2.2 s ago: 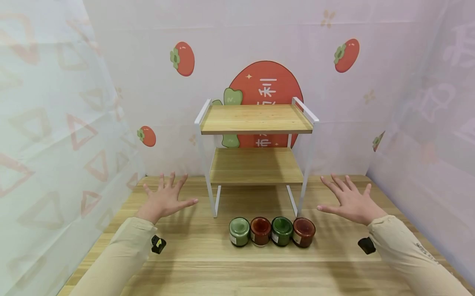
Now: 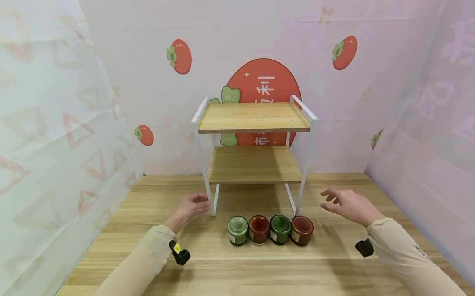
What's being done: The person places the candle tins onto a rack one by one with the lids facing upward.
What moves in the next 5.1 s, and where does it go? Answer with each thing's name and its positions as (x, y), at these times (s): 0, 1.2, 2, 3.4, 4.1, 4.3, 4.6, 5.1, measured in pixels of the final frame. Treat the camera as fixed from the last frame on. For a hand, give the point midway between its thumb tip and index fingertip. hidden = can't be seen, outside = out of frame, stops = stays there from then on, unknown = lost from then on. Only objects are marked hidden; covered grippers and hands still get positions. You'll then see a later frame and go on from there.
right hand: (322, 201) (313, 202) (305, 221) (303, 230) stops

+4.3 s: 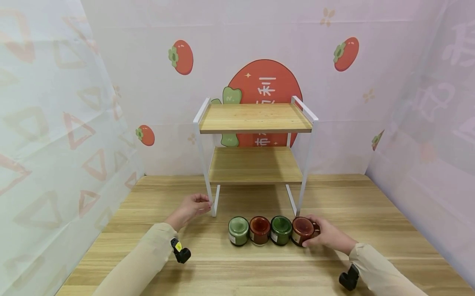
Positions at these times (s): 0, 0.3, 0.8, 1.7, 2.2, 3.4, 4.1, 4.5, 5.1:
dark red candle jar with black lid: (302, 231) (302, 231) (302, 231) (311, 209) (310, 209) stops
right hand: (303, 234) (302, 234) (302, 234) (312, 210) (311, 210) (308, 206) (306, 209) (306, 208) (306, 205)

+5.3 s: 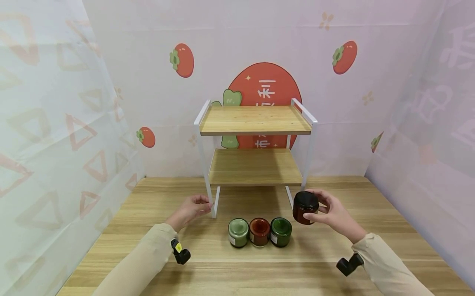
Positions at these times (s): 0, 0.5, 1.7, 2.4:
dark red candle jar with black lid: (305, 208) (304, 202) (268, 132) (233, 91)
right hand: (306, 205) (304, 198) (269, 122) (231, 82)

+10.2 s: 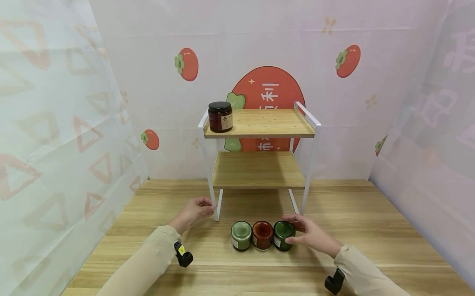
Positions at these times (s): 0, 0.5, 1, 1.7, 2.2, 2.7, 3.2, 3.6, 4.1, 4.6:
dark green candle jar with black lid: (284, 235) (284, 235) (284, 235) (284, 235) (284, 235) (285, 234) (288, 217) (288, 213) (286, 213) (287, 217)
right hand: (285, 231) (286, 233) (285, 235) (283, 237) (283, 237) (284, 236) (289, 218) (288, 214) stops

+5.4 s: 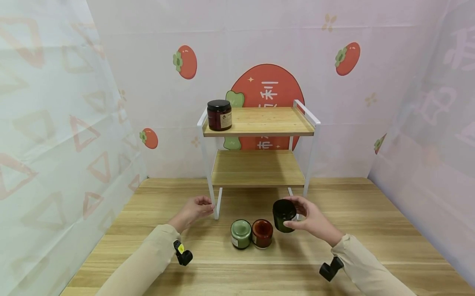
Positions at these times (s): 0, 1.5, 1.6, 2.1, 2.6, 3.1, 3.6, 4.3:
dark green candle jar with black lid: (285, 215) (289, 197) (289, 195) (284, 177) (281, 158) (279, 129) (275, 98) (260, 81)
right hand: (284, 213) (290, 194) (290, 191) (286, 171) (282, 151) (280, 121) (277, 88) (261, 71)

